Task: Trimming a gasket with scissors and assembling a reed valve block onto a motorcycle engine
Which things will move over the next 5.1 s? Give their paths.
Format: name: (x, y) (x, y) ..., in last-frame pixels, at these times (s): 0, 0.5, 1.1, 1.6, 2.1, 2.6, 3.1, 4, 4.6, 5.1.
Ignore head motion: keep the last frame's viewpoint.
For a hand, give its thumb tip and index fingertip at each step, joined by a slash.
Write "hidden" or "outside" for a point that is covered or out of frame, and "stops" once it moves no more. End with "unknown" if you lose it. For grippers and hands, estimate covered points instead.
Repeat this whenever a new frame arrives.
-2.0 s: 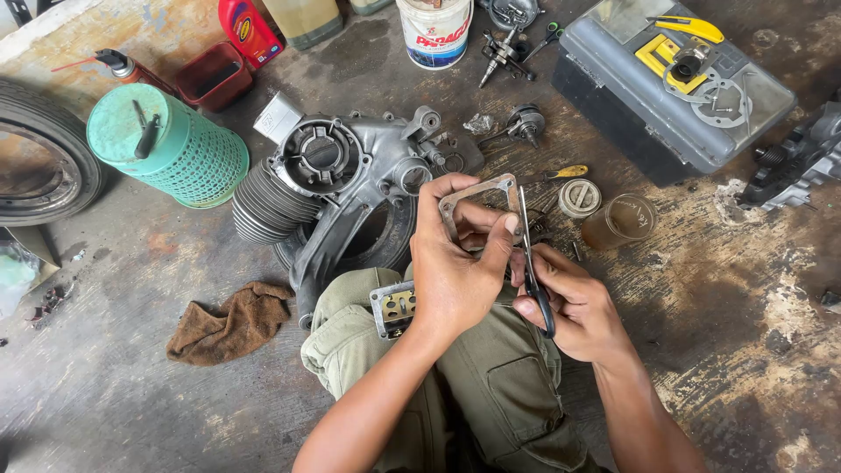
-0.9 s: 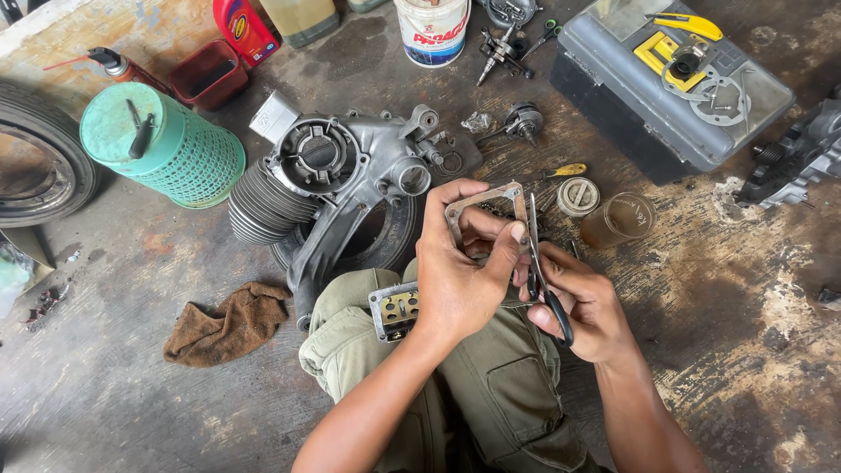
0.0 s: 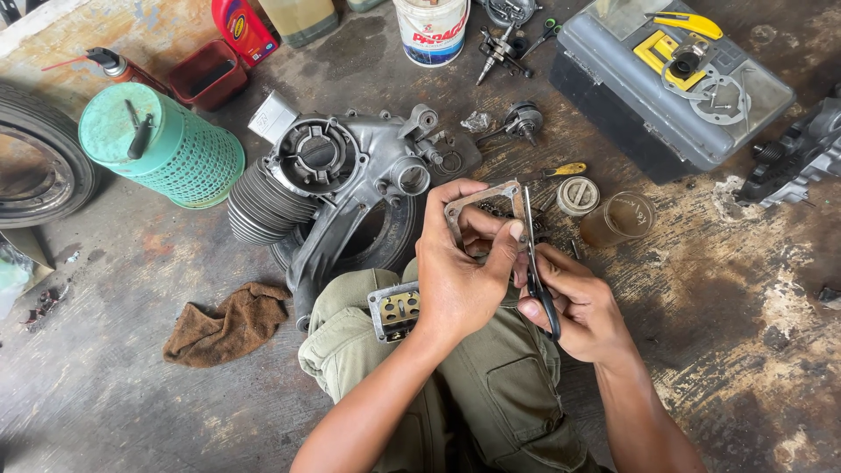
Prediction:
brown square gasket: (486, 219) (490, 222) (489, 223) (492, 228) (496, 239) (496, 244) (496, 246) (498, 248) (499, 251) (504, 256)
left hand: (517, 230)/(486, 189) (516, 231)/(489, 187) (518, 233)/(490, 190) (519, 237)/(493, 193) (498, 208)/(494, 191) (504, 225)/(500, 213) (507, 224)/(503, 213) (510, 229)/(507, 216) (513, 228)/(512, 215) (521, 233)/(517, 219)
right hand: (520, 301)/(514, 292) (522, 301)/(515, 291) (521, 299)/(515, 290) (524, 299)/(520, 294) (526, 306)/(519, 294) (528, 310)/(521, 302) (527, 310)/(517, 301) (527, 311)/(517, 297) (527, 306)/(523, 302) (532, 310)/(527, 302)

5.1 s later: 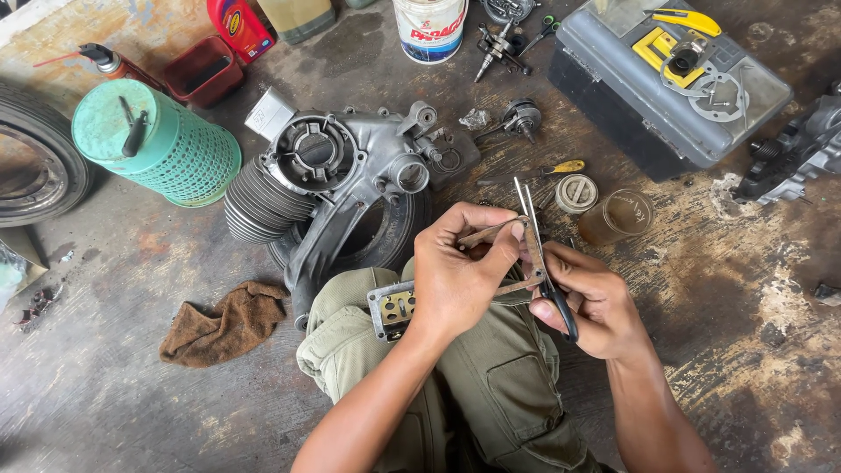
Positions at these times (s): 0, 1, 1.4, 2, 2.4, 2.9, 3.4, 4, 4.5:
brown square gasket: (505, 255) (511, 260) (514, 260) (517, 265) (520, 270) (525, 273) (524, 274) (528, 280) (530, 270)
black-handled scissors: (543, 261) (550, 263) (553, 265) (556, 267) (563, 274) (570, 277) (573, 280) (580, 284) (587, 281)
left hand: (521, 231)/(517, 218) (526, 239)/(526, 227) (526, 244)/(526, 229) (526, 246)/(510, 211) (532, 253)/(501, 217) (537, 256)/(507, 219) (537, 259)/(507, 222) (543, 267)/(508, 229) (550, 261)/(522, 219)
right hand: (532, 309)/(528, 301) (541, 310)/(529, 291) (544, 311)/(533, 295) (551, 315)/(540, 296) (561, 317)/(554, 305) (572, 323)/(560, 309) (580, 323)/(558, 299) (590, 328)/(573, 302) (592, 330)/(576, 297)

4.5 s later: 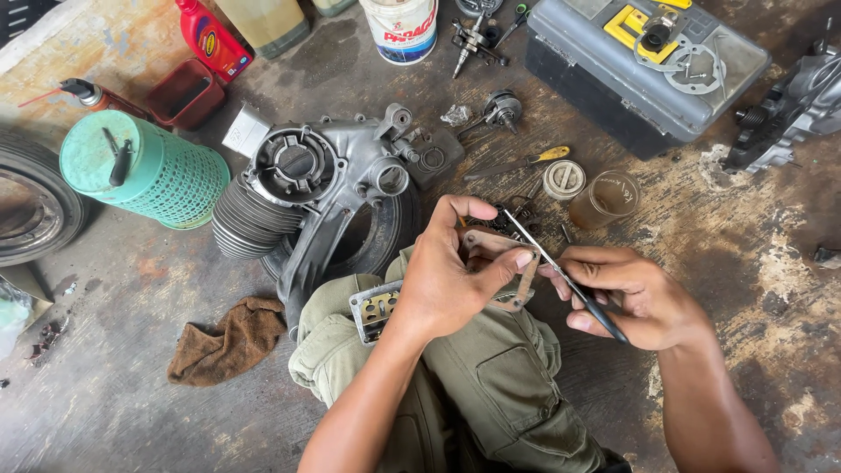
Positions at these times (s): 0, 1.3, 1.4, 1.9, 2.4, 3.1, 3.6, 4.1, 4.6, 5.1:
brown square gasket: (501, 268) (492, 246) (495, 247) (505, 253) (520, 233) (469, 191) (461, 209) (454, 212) (451, 218) (452, 221)
black-handled scissors: (561, 273) (567, 245) (584, 237) (600, 215) (624, 169) (524, 238) (514, 241) (510, 242) (507, 243) (503, 243)
left hand: (520, 258)/(489, 219) (493, 226)/(495, 221) (498, 226)/(500, 221) (510, 234)/(511, 224) (487, 230)/(492, 218) (485, 219)/(466, 228) (494, 228)/(453, 196) (495, 226)/(453, 207) (497, 225)/(464, 211) (492, 227)/(469, 220)
right hand: (570, 322)/(552, 290) (553, 289)/(556, 244) (563, 277)/(565, 230) (555, 251)/(580, 221) (576, 209)/(585, 167) (500, 288)/(495, 234) (493, 297)/(490, 277) (485, 295)/(504, 294) (479, 299)/(503, 298) (477, 296)/(501, 298)

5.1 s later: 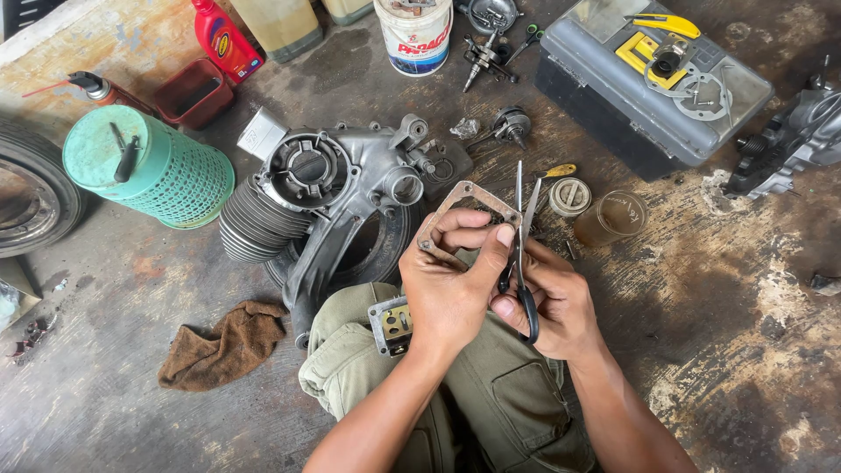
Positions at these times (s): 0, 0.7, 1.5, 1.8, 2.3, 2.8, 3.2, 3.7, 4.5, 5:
brown square gasket: (469, 229) (472, 229) (474, 229) (479, 232) (488, 236) (498, 238) stops
black-handled scissors: (519, 254) (518, 254) (525, 257) (531, 259) (543, 268) (555, 280) stops
left hand: (509, 236)/(487, 229) (512, 237)/(498, 228) (512, 239)/(499, 222) (513, 244)/(504, 220) (527, 254)/(521, 225) (526, 263)/(517, 215) (523, 263)/(508, 207) (524, 262)/(503, 201) stops
right hand: (491, 305)/(513, 308) (489, 297)/(510, 307) (499, 298)/(507, 299) (508, 301)/(508, 296) (528, 322)/(535, 316) (543, 321)/(546, 315) (548, 320)/(558, 320) (553, 326)/(553, 316) stops

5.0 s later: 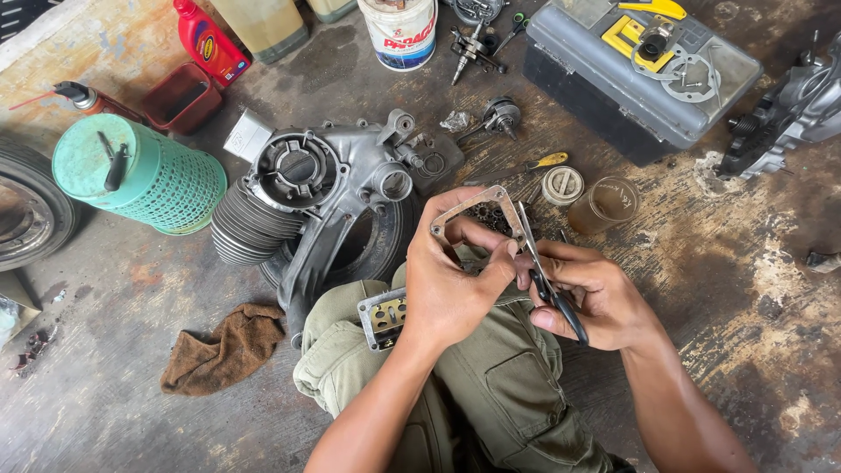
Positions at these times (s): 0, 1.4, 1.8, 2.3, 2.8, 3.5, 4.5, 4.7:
brown square gasket: (480, 230) (480, 229) (480, 229) (485, 232) (483, 245) (487, 250) stops
left hand: (508, 255)/(486, 195) (507, 254)/(480, 192) (508, 255)/(481, 194) (512, 259)/(485, 198) (484, 213)/(488, 208) (488, 220)/(491, 223) (493, 221)/(501, 228) (493, 221)/(499, 227)
right hand: (537, 314)/(540, 309) (530, 305)/(540, 310) (530, 304)/(531, 303) (533, 302)/(536, 302) (531, 310)/(526, 304) (536, 311)/(520, 294) (535, 312)/(533, 307) (534, 311)/(527, 301)

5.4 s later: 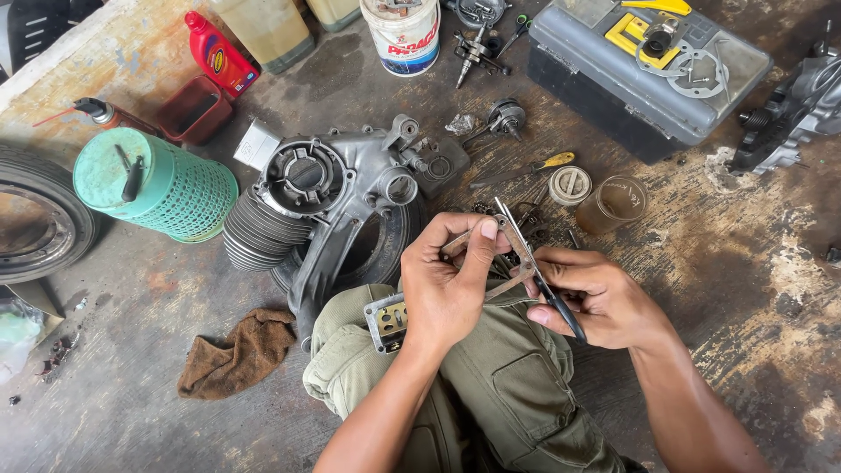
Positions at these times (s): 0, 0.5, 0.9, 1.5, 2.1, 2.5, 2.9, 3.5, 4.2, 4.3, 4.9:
black-handled scissors: (536, 269) (536, 266) (557, 258) (540, 269) (539, 264) (541, 272) stops
left hand: (492, 224)/(499, 232) (495, 226)/(503, 233) (498, 227)/(505, 234) (501, 232)/(507, 235) (510, 234)/(514, 236) (503, 232)/(509, 237) (501, 231)/(504, 235) (496, 230)/(502, 234) (498, 232)/(504, 236) stops
right hand: (531, 308)/(531, 306) (530, 305)/(537, 306) (555, 304)/(544, 291) (539, 318)/(539, 308) (536, 309)/(528, 295) (539, 319)/(540, 311) (536, 317)/(542, 314) (532, 316)/(540, 318) (530, 315)/(534, 315) stops

